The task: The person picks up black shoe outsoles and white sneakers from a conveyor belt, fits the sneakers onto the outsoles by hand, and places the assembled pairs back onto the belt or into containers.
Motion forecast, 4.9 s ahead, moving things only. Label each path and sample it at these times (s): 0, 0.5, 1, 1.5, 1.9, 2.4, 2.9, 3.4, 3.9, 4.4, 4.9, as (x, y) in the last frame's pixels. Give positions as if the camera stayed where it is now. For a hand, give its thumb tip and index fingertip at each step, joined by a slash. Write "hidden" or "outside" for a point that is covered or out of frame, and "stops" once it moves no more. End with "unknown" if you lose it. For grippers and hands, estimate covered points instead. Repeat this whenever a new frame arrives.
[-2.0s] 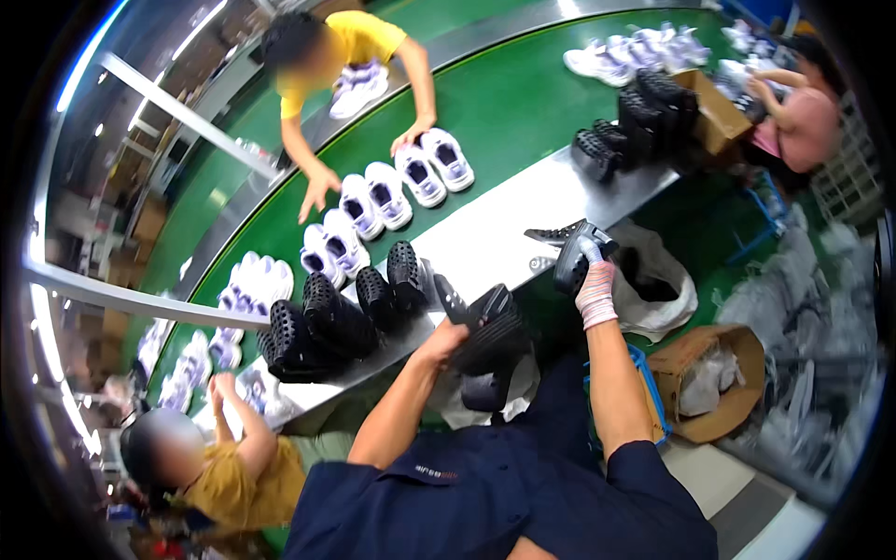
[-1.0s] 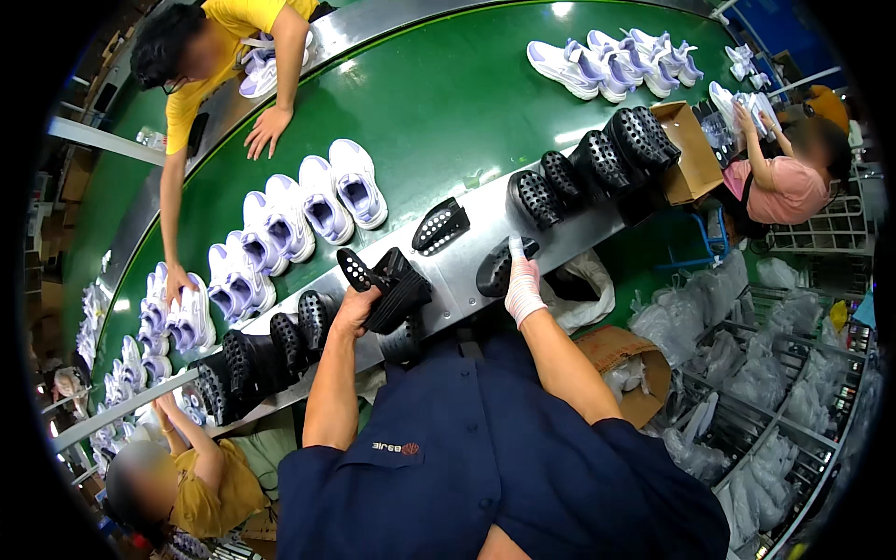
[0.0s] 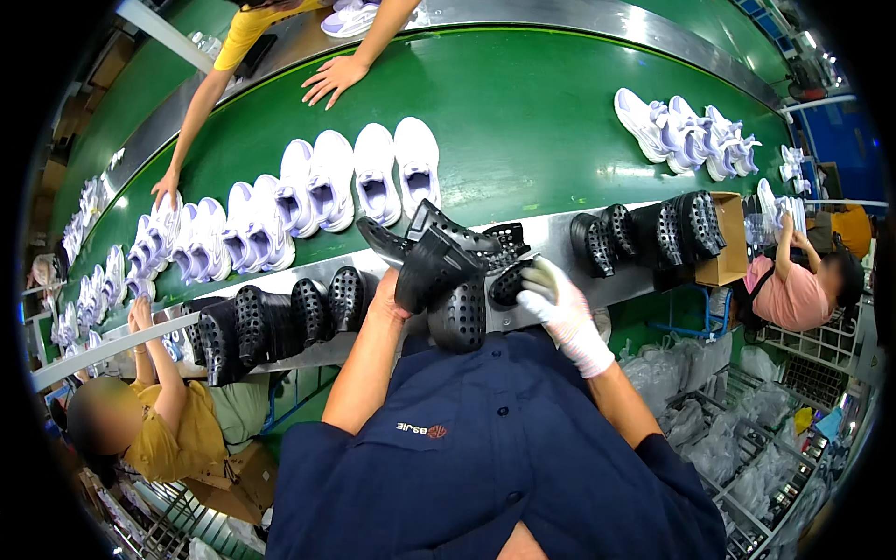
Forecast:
nested black perforated shoe inserts: (435, 272) (453, 307) (444, 310) (445, 304) (400, 381) (401, 405) (362, 383) (350, 376) (389, 356) (483, 330) (535, 270)
thick stack of black shoe inserts: (456, 316) (483, 336) (511, 323) (555, 245) (375, 271) (322, 307) (315, 312) (328, 297) stops
black perforated shoe insert: (384, 241) (388, 278) (385, 286) (392, 302) (375, 377) (382, 409) (342, 374) (328, 364) (346, 334) (439, 276) (447, 284)
black perforated shoe insert: (451, 230) (459, 263) (454, 270) (433, 274) hidden hidden hidden hidden hidden hidden hidden
left hand: (428, 251)/(448, 239) (423, 280)/(435, 267) (419, 284)/(441, 272) (425, 293)/(429, 275) (394, 378)/(394, 349) (393, 415)/(385, 380) (355, 385)/(351, 352) (348, 368)/(341, 343) (381, 336)/(387, 323) (459, 294)/(464, 296) (441, 298)/(427, 311)
right hand: (519, 295)/(534, 266) (501, 323)/(493, 280) (529, 346)/(526, 289) (592, 258)/(563, 241) (395, 265)/(379, 270) (311, 300)/(346, 305) (297, 313)/(307, 276) (316, 279)/(327, 268) (443, 348)/(385, 318) (517, 341)/(495, 296) (540, 304)/(552, 271)

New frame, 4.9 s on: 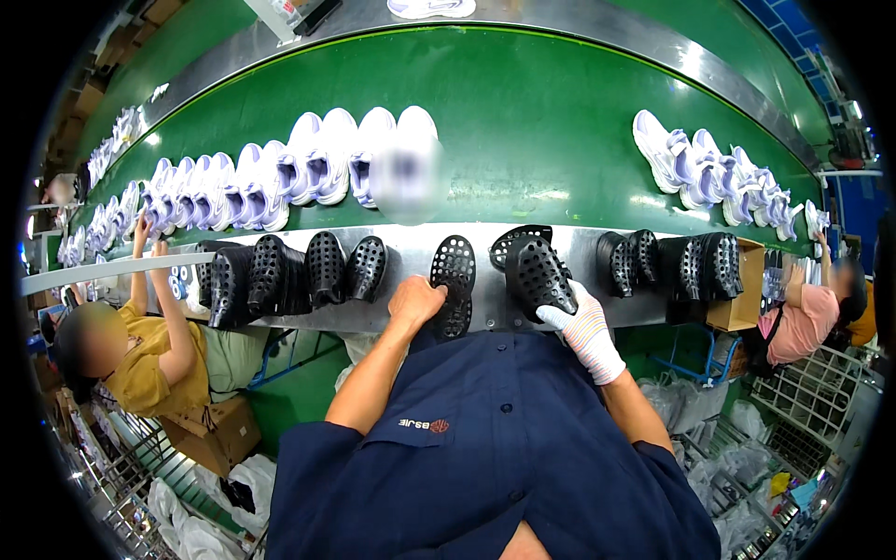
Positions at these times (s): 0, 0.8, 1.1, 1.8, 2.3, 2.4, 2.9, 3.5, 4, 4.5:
nested black perforated shoe inserts: (539, 277) (479, 271) stops
black perforated shoe insert: (452, 276) (437, 307) (492, 297) (543, 290) (520, 274) (518, 269) (532, 276) (496, 242) (381, 252) (356, 256)
black perforated shoe insert: hidden hidden hidden (549, 250) (545, 224) (548, 218) (563, 226) (481, 313) (400, 365) (404, 343)
left hand: (443, 289)/(428, 299) (424, 318)/(413, 300) (461, 329)/(465, 288) (520, 270)/(515, 253) (514, 254)/(524, 249) (517, 249)/(527, 242) (524, 252)/(534, 242) (455, 306)/(467, 292) (395, 356)/(400, 342) (410, 333)/(413, 324)
right hand: (539, 312)/(558, 282) (477, 286)/(498, 260) (508, 277)/(513, 271) (568, 290)/(572, 289) (571, 289)/(579, 263) (563, 297)/(570, 263) (568, 303)/(576, 276) (521, 268)/(527, 235) (379, 265)/(394, 238) (443, 254)/(454, 260)

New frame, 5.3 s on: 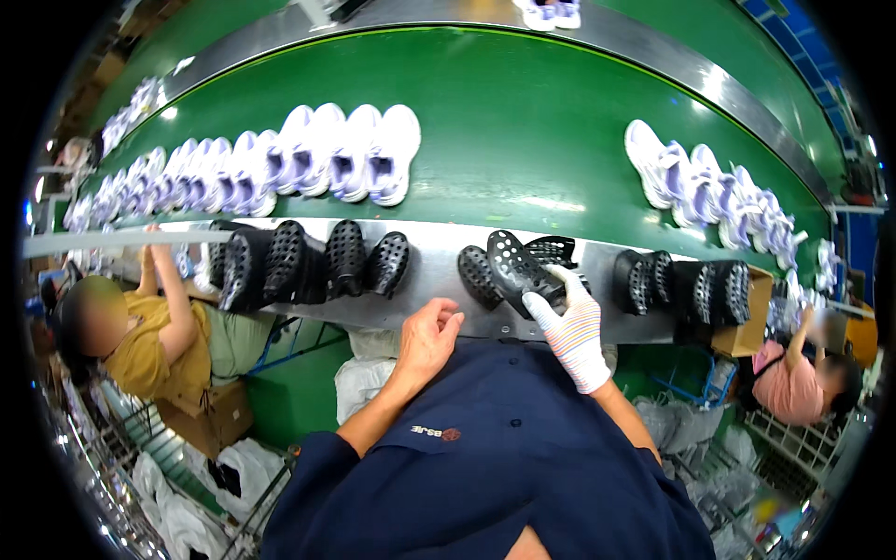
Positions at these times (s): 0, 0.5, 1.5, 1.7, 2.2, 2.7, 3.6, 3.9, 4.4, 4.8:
black perforated shoe insert: (542, 300) (542, 300) (542, 300) (542, 300) (554, 293) (567, 288) stops
nested black perforated shoe inserts: (479, 276) (479, 276) (479, 276) (479, 276) (495, 275) (520, 281) (532, 285) stops
black perforated shoe insert: (550, 252) (550, 252) (550, 252) (550, 252) (550, 252) (550, 252) (464, 262) (464, 293) (479, 284) (500, 287)
black perforated shoe insert: (519, 272) (345, 256) stops
white and lavender sneaker: (648, 162) (648, 162) (648, 162) (648, 162) (648, 162) (648, 162) (610, 171) (564, 178) stops
white and lavender sneaker: (680, 183) (680, 183) (680, 183) (680, 183) (680, 183) (680, 183) (644, 175) (606, 180) (610, 187) (610, 187)
left hand: (455, 317)/(447, 301) (372, 299)/(328, 290) (372, 289)/(338, 288) (371, 306)/(343, 302) (502, 274)/(468, 241) (512, 272)/(515, 248) (467, 265)/(457, 260) (443, 284)/(436, 279) (467, 295)/(458, 272) (565, 244)/(572, 217)
right hand: (521, 299)/(542, 270) (358, 275)/(374, 249) (533, 264)/(541, 247) (578, 250)/(585, 232) (563, 307)/(580, 279) (664, 226)/(680, 208) (626, 196)/(628, 195) (577, 220)/(580, 215) (599, 283)/(605, 267) (647, 317)/(661, 310)

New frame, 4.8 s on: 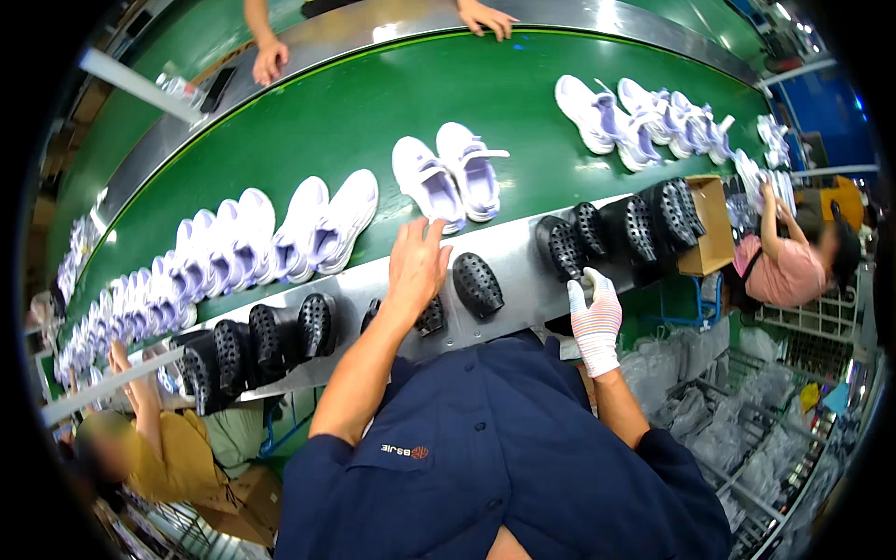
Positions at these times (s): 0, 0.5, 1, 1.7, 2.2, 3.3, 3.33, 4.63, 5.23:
black perforated shoe insert: (372, 316) (372, 316) (372, 316) (372, 316) (372, 316) hidden hidden (405, 307) (458, 188)
black perforated shoe insert: (589, 228) (589, 228) (589, 228) (595, 240) (493, 220) (478, 180) (478, 180) hidden hidden
white and lavender sneaker: (427, 183) (423, 172) (416, 176) (416, 176) (416, 176) (416, 176) (416, 176) (416, 176) (413, 169)
white and lavender sneaker: (469, 171) (475, 172) (464, 163) (464, 163) (464, 163) (471, 165) (471, 166) (492, 153) (492, 153)
left hand: (446, 250)/(441, 222) (479, 204)/(465, 195) (499, 229)/(499, 200) (598, 235)/(600, 201) (492, 193)/(483, 181) (472, 188)/(443, 153) (472, 188)/(442, 157) (413, 335)/(393, 301) (423, 177)/(401, 165)
right hand: (570, 286)/(585, 272) (577, 295)/(593, 285) (586, 263)/(611, 256) (600, 275)/(621, 263) (510, 244)/(529, 242) (485, 184)/(498, 175) (485, 184)/(498, 177) (444, 294)/(434, 266) (472, 202)/(494, 197)

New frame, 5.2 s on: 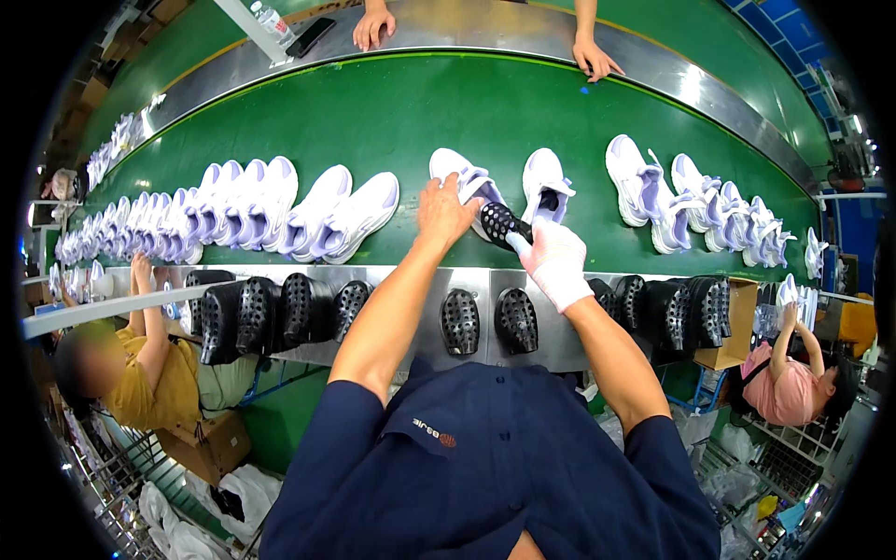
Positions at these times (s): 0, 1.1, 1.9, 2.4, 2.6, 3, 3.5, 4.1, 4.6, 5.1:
black perforated shoe insert: (515, 321) (515, 321) (515, 321) (515, 321) (515, 321) (515, 321) (516, 310) (523, 315) (521, 312) (485, 318)
nested black perforated shoe inserts: (461, 322) (461, 322) (461, 322) (461, 322) (464, 329) (450, 321) (454, 323) (466, 321) (436, 312) (448, 314)
white and lavender sneaker: (463, 189) (485, 197) (487, 137) (486, 125) (486, 125) hidden hidden hidden hidden hidden
white and lavender sneaker: (546, 193) (542, 195) (556, 137) (589, 121) (589, 121) hidden hidden hidden hidden hidden
pair of white and lavender sneakers: (650, 195) (650, 195) (642, 192) (625, 183) (591, 184) (575, 192) stops
left hand: (470, 200)/(451, 181) (481, 225)/(458, 199) (516, 189)/(513, 178) (479, 305)/(459, 269) (470, 332)/(450, 295) (459, 331)/(417, 297) (466, 329)/(431, 306) (478, 325)/(446, 294) (450, 320)/(403, 282) (459, 322)/(417, 286)
right hand: (512, 241)/(534, 242) (553, 227)/(565, 211) (659, 235)/(667, 228) (628, 194)/(635, 190) (593, 197)/(597, 188) (550, 294)/(571, 272) (504, 329)/(535, 300) (500, 348)/(521, 311) (516, 328)/(541, 305) (477, 332)/(498, 308)

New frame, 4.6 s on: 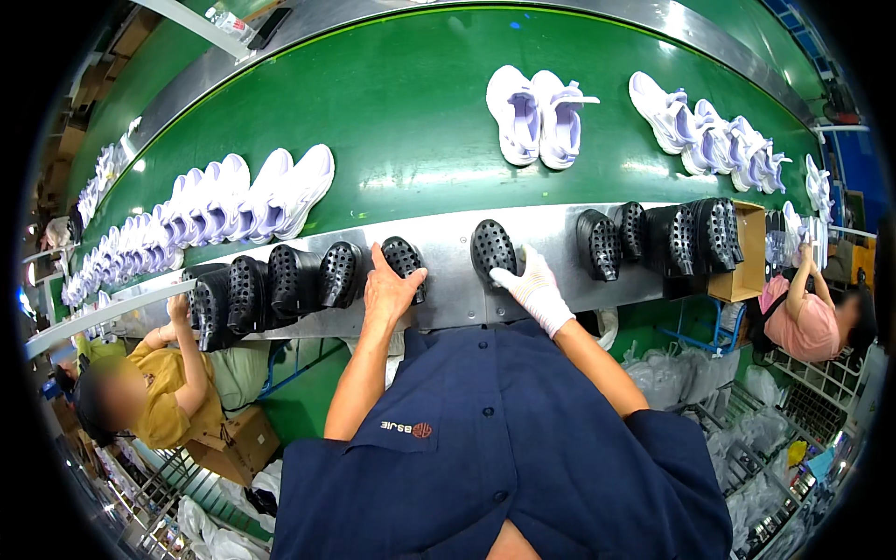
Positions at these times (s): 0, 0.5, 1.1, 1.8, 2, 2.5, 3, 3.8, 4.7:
black perforated shoe insert: (493, 253) (455, 265) (446, 266) (453, 268) (452, 269) hidden hidden hidden hidden
nested black perforated shoe inserts: (403, 267) (416, 267) (408, 273) (412, 281) (407, 283) (461, 258) (452, 264) (555, 368) (534, 348)
left hand: (424, 275)/(371, 244) (433, 276)/(385, 246) (429, 283)/(377, 263) (426, 284)/(390, 272) (424, 293)/(383, 272) (472, 278)/(434, 244) (446, 261)/(434, 245) (551, 374)/(558, 335) (502, 297)/(536, 283)
right hand: (494, 274)/(520, 247) (451, 282)/(473, 256) (447, 278)/(454, 273) (444, 261)/(461, 247) (451, 258)/(468, 248) (491, 247)/(492, 250) (454, 255)/(459, 256) (538, 376)/(558, 349) (550, 349)/(540, 354)

